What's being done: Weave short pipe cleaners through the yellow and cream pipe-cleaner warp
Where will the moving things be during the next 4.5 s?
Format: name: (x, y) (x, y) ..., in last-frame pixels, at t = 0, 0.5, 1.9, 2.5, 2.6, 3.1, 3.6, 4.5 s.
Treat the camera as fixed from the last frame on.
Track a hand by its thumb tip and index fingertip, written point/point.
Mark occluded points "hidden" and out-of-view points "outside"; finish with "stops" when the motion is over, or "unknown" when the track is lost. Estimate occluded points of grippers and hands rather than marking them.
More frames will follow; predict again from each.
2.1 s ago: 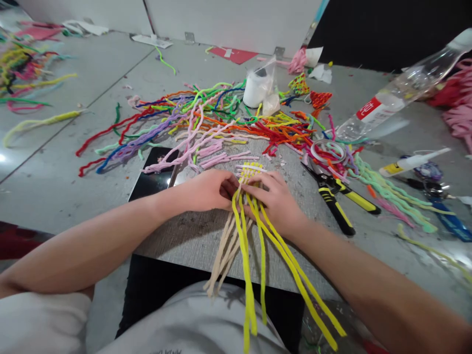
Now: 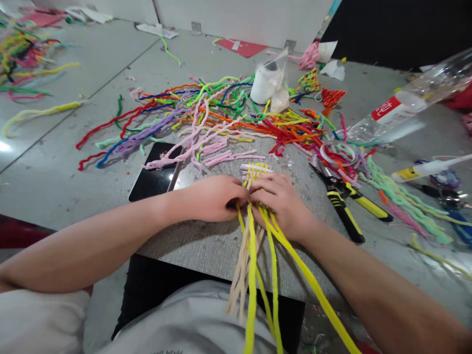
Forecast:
yellow and cream pipe-cleaner weave: (255, 211) (253, 213) (260, 210) (267, 211) (266, 212) (260, 211) (259, 209) (255, 206)
left hand: (235, 211)/(237, 211) (234, 210)/(240, 213) (223, 216)/(214, 221) (259, 229)/(255, 226) (265, 232)/(254, 235) (246, 235)/(236, 234) (251, 228)/(255, 217) (262, 231)/(266, 221)
right hand: (250, 204)/(248, 207) (245, 216)/(244, 216) (255, 260)/(250, 257) (244, 262)/(251, 257) (240, 274)/(259, 261) (241, 264)/(256, 251) (249, 237)/(268, 248) (271, 173)/(275, 184)

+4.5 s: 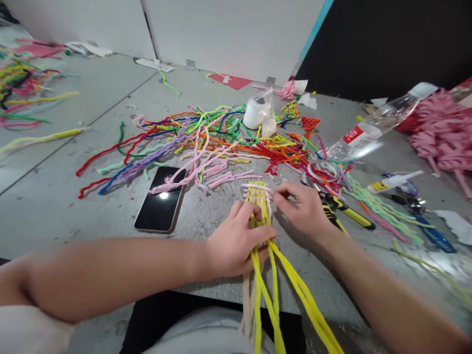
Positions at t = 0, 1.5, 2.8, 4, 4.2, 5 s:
left hand: (270, 249)/(272, 238) (255, 232)/(249, 219) (240, 220)/(240, 224) (242, 205)/(242, 207) (242, 205)/(242, 207) (250, 217)/(240, 218)
right hand: (273, 193)/(277, 203) (265, 229)/(273, 232) (267, 225)/(268, 231) (271, 209)/(273, 215) (270, 208)/(270, 211) (268, 227)/(265, 212)

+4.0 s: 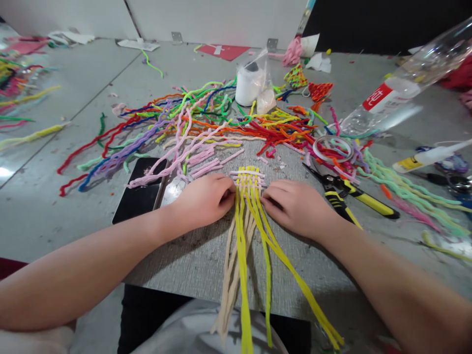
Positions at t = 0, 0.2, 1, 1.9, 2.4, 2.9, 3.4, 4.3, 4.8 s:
left hand: (229, 196)/(230, 198) (229, 196)/(230, 198) (235, 210)/(223, 211) (235, 219)/(233, 217) (245, 224)/(236, 221) (248, 238)/(240, 237) (249, 244)/(241, 249) (247, 235)/(241, 240) (255, 247)/(258, 221)
right hand: (262, 199)/(266, 205) (261, 199)/(261, 202) (258, 220)/(255, 204) (247, 210)/(242, 195) (247, 204)/(239, 195) (240, 201)/(254, 190) (248, 216)/(251, 216) (250, 215)/(247, 217) (250, 207)/(244, 204)

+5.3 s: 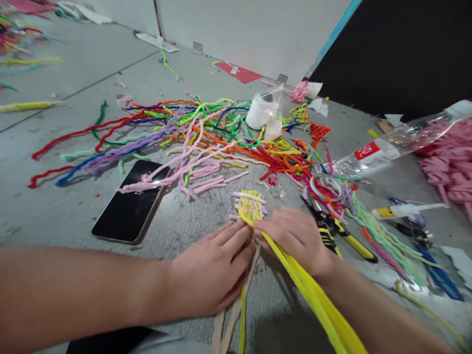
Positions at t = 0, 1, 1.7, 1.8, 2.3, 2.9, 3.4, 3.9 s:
yellow and cream pipe-cleaner weave: (254, 234) (247, 233) (244, 233) (244, 232) (244, 232) (243, 233) (244, 233) (247, 235)
left hand: (249, 278)/(259, 247) (247, 279)/(244, 262) (243, 281)/(250, 249) (244, 282)/(253, 242) (247, 281)/(257, 236) (227, 249)/(224, 247) (226, 220)/(224, 221) (230, 218)/(229, 219)
right hand: (260, 232)/(250, 228) (248, 245)/(245, 232) (243, 262)/(249, 244) (246, 264)/(247, 244) (243, 265)/(246, 234) (255, 264)/(255, 263) (262, 221)/(257, 220) (260, 220)/(259, 227)

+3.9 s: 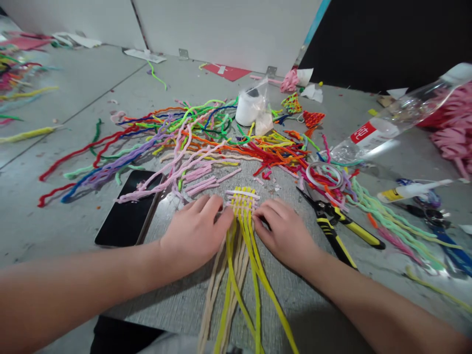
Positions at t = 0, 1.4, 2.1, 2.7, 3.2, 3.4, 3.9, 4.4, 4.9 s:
left hand: (223, 218)/(224, 218) (245, 325)/(266, 263) (246, 317)/(266, 262) (248, 327)/(266, 263) (246, 325)/(267, 264) (248, 332)/(266, 258) (249, 315)/(263, 255) (251, 306)/(259, 248) (250, 300)/(261, 249)
right hand: (255, 216)/(255, 224) (242, 215)/(243, 220) (235, 210)/(238, 217) (240, 215)/(242, 220) (244, 210)/(246, 216) (253, 210)/(254, 215) (249, 213)/(250, 218) (260, 212)/(263, 216) (260, 221)/(262, 227)

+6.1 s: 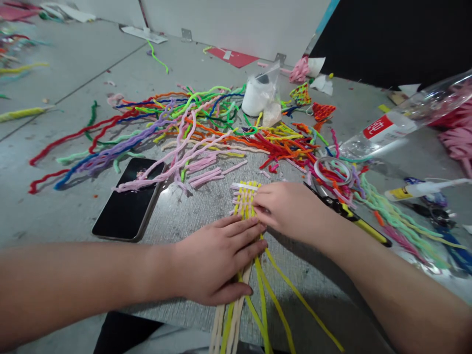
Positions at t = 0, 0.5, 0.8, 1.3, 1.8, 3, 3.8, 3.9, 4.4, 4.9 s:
yellow and cream pipe-cleaner weave: (248, 225) (246, 225) (246, 226) (247, 227) (246, 227) (245, 226) (246, 235) stops
long pale pink pipe cleaners: (176, 158) (176, 158) (176, 158) (176, 158) (176, 158) (176, 158) (174, 154) (172, 151) (174, 131) (182, 138)
left hand: (253, 296)/(268, 245) (253, 296)/(268, 246) (255, 300)/(268, 246) (255, 300)/(267, 245) (255, 299)/(267, 245) (255, 301)/(268, 245) (155, 180)/(145, 178) (159, 168)/(152, 169) (151, 131)/(148, 124) (218, 213)/(224, 208)
right hand: (259, 207)/(262, 213) (247, 204)/(252, 211) (242, 207)/(246, 212) (239, 207)/(245, 212) (234, 206)/(244, 212) (240, 205)/(244, 213) (241, 211)/(242, 214) (245, 214)/(246, 217) (266, 240)/(268, 240) (275, 241)/(275, 246)

